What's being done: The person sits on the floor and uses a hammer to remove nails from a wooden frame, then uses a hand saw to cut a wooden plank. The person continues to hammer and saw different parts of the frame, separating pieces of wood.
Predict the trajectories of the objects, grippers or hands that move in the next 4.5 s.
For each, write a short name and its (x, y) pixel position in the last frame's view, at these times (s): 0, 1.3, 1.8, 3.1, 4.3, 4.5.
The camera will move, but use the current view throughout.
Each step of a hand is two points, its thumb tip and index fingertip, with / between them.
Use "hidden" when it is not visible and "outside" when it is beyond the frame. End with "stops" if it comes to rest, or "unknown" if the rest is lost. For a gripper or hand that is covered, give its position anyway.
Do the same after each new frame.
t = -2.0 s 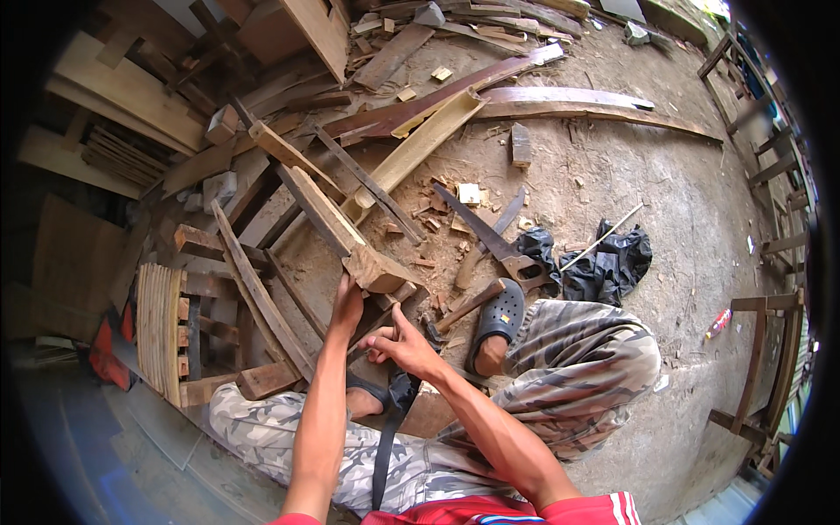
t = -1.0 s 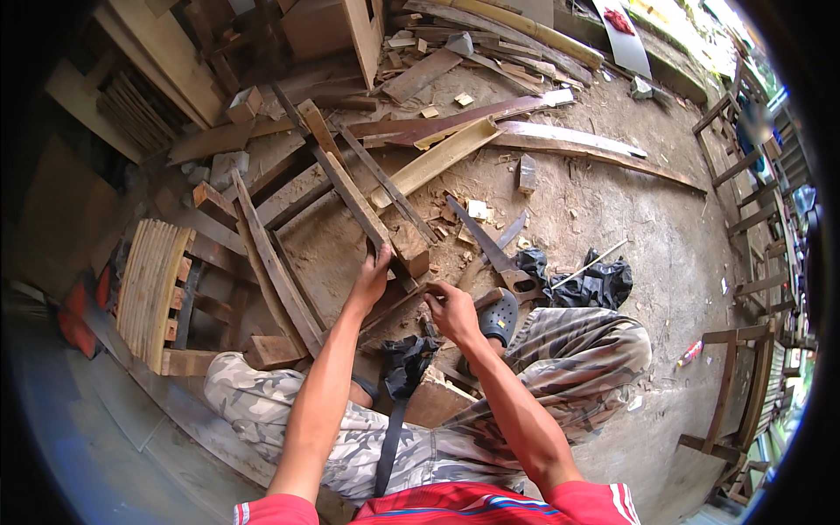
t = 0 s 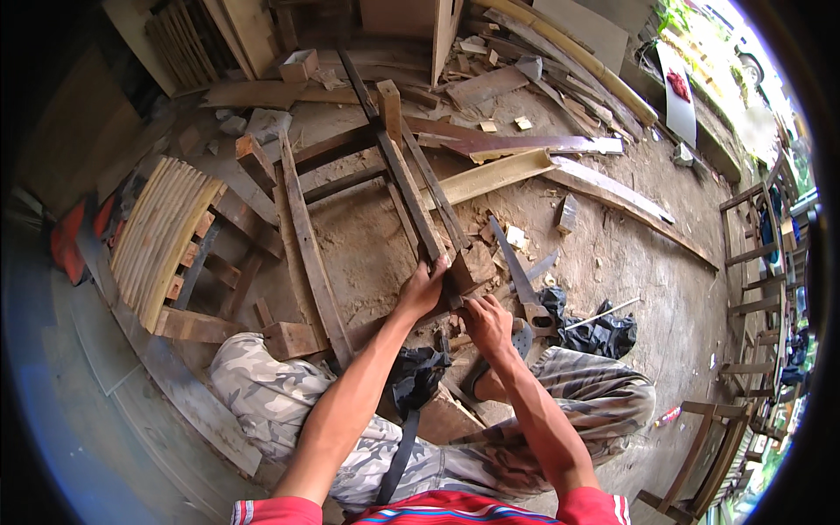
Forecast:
left hand: (443, 256)/(429, 262) (448, 295)/(429, 267) (339, 266)/(323, 243) (307, 294)/(282, 281) (314, 274)/(297, 279) (315, 274)/(291, 266)
right hand: (461, 312)/(466, 306) (460, 306)/(469, 300) (358, 359)/(372, 332) (332, 373)/(328, 331) stops

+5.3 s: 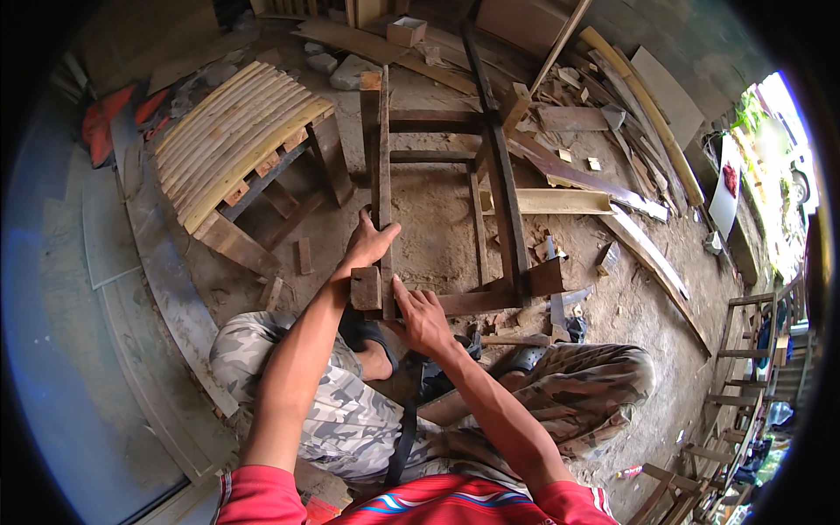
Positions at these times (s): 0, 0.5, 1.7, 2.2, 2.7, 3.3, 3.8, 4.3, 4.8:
reddish-brown plank with yellow edge: (596, 185) (596, 185) (596, 185) (582, 183) (630, 196) (674, 268) (630, 219) (529, 195) (518, 196)
left hand: (398, 225)/(366, 207) (397, 220)/(353, 201) (443, 223)/(429, 224) (454, 271)/(434, 248) (421, 258)/(418, 251) (504, 177)/(489, 160) (617, 195)/(565, 174) (559, 201)/(539, 193) (543, 211)/(534, 210)
right hand: (387, 324)/(398, 275) (384, 327)/(397, 277) (551, 207)/(548, 212) (543, 172)/(536, 177) (614, 185)/(609, 186) (689, 315)/(685, 313) (657, 374)/(662, 356) (552, 376)/(569, 357) (541, 372)/(558, 355)

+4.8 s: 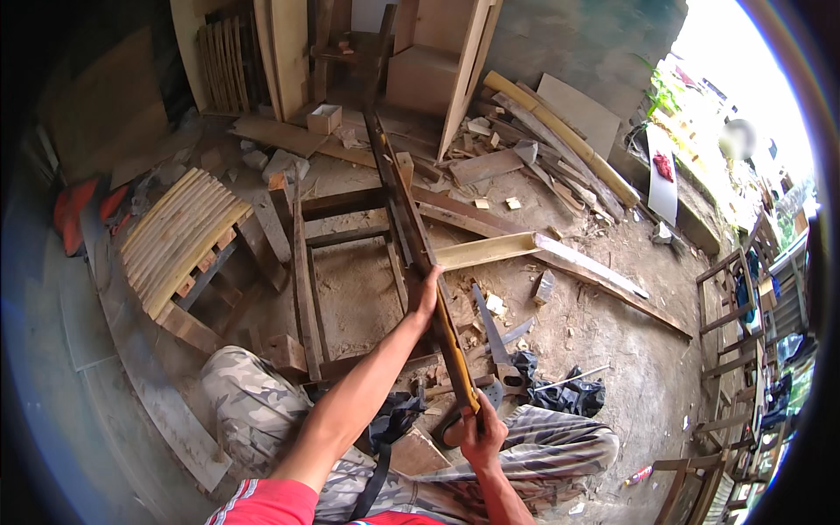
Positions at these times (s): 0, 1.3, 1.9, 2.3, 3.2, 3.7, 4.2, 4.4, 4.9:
reddish-brown plank with yellow edge: (420, 256) (419, 271) (438, 276) (450, 274) (452, 273) (440, 267) (423, 260) (419, 265) (420, 257)
left hand: (442, 264)/(440, 265) (430, 271)/(421, 267) (414, 267)/(424, 272) (416, 265)/(425, 269) (413, 266)/(422, 270) (414, 267)/(426, 274) (421, 273)/(411, 269) (428, 275)/(413, 262) (441, 276)/(417, 266)
right hand: (469, 409)/(480, 390) (455, 358)/(448, 354) (435, 366)/(435, 355) (434, 368)/(433, 356) (436, 367)/(433, 359) (441, 362)/(437, 354) (446, 365)/(440, 356) (454, 403)/(464, 376) (459, 417)/(464, 415)

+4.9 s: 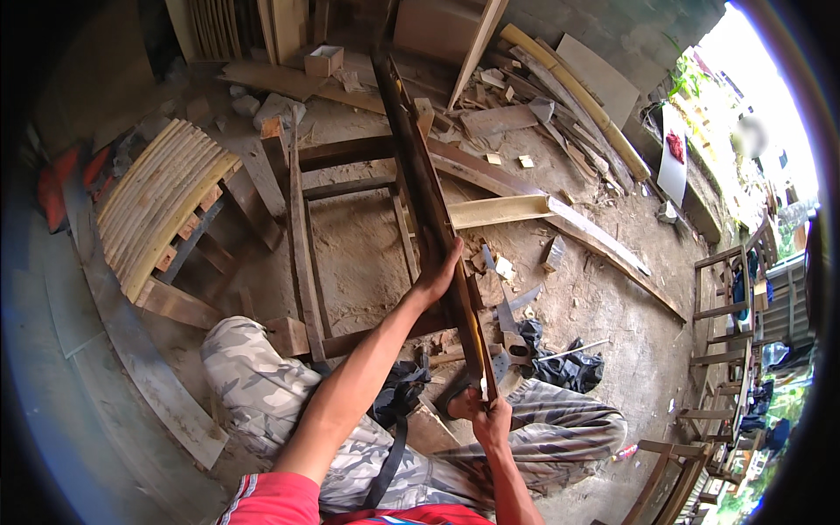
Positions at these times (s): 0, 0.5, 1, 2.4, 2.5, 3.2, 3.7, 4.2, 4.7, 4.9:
reddish-brown plank with yellow edge: (433, 217) (433, 219) (425, 209) (420, 198) (417, 196) (426, 208) (431, 206) (431, 207) (413, 200) (422, 202)
left hand: (458, 240)/(427, 225) (453, 239)/(429, 223) (445, 240)/(426, 229) (428, 236)/(424, 232) (426, 235)/(424, 232) (423, 230)/(418, 226) (430, 225)/(426, 222) (431, 224)/(422, 220) (412, 221)/(419, 224) (423, 224)/(423, 223)
right hand: (470, 394)/(473, 391) (475, 391)/(477, 379) (465, 365)/(473, 357) (452, 340)/(464, 319) (449, 335)/(462, 316) (443, 344)/(455, 323) (440, 348)/(453, 322) (434, 354)/(446, 320) (438, 352)/(448, 321) (444, 352)/(454, 326)

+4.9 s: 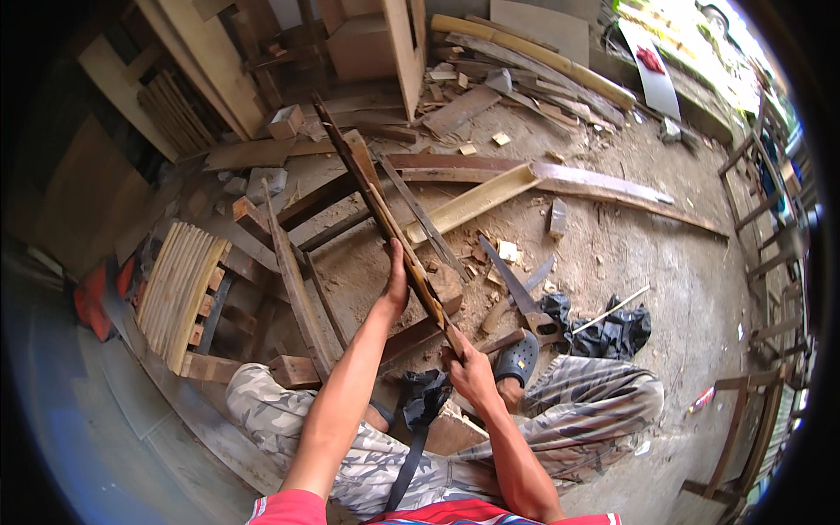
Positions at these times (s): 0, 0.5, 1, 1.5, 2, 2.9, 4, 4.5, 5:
reddish-brown plank with yellow edge: (386, 223) (385, 207) (401, 204) (456, 170) (564, 207) (581, 227) (577, 217) stops
dark-edged curved wooden slat: hidden hidden hidden (373, 202) (372, 207) (382, 220) (378, 217) (375, 209) (379, 208)
left hand: (391, 243)/(405, 239) (397, 250)/(402, 249) (411, 255)/(401, 240) (420, 262)/(410, 258) (418, 264)/(406, 261) (412, 271)/(403, 268) (411, 265)/(407, 271) (412, 265)/(411, 273) (421, 276)/(423, 280)
right hand: (448, 354)/(453, 327) (449, 342)/(456, 323) (451, 322)/(460, 328) (524, 309)/(512, 314) (609, 312)/(595, 330) (606, 303)/(596, 310) (437, 318)/(444, 324) (438, 319)/(452, 319) (443, 320)/(455, 328)

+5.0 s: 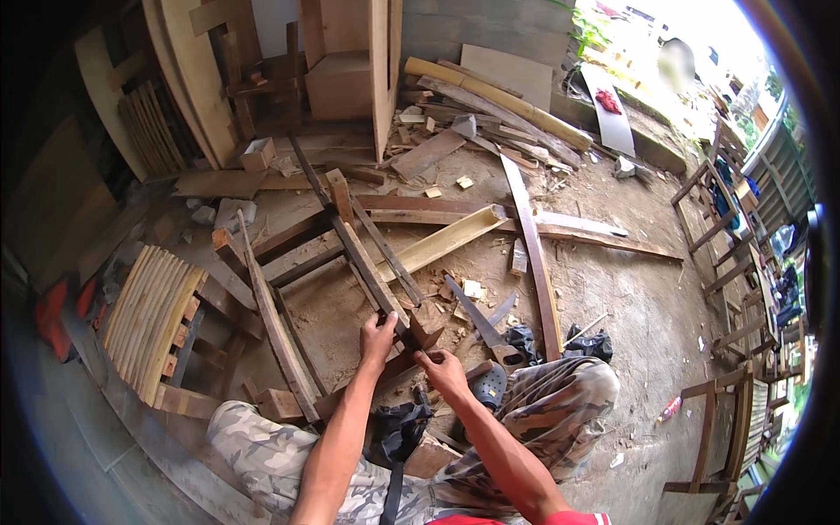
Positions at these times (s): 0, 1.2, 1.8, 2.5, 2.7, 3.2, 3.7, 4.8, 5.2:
left hand: (394, 313)/(395, 317) (388, 317)/(385, 337) (381, 291)/(357, 288) (326, 201)/(310, 193) (322, 199)/(320, 211) (317, 203)/(316, 212) (326, 204)/(328, 204) (330, 220)/(324, 219) (349, 218)/(352, 216)
right hand: (416, 354)/(426, 362) (413, 361)/(413, 373) (418, 361)/(422, 377) (422, 375)/(429, 377) (419, 375)/(430, 383) (422, 377)/(427, 382) (420, 377)/(424, 384) (417, 387)/(421, 392) (420, 384)/(417, 386)

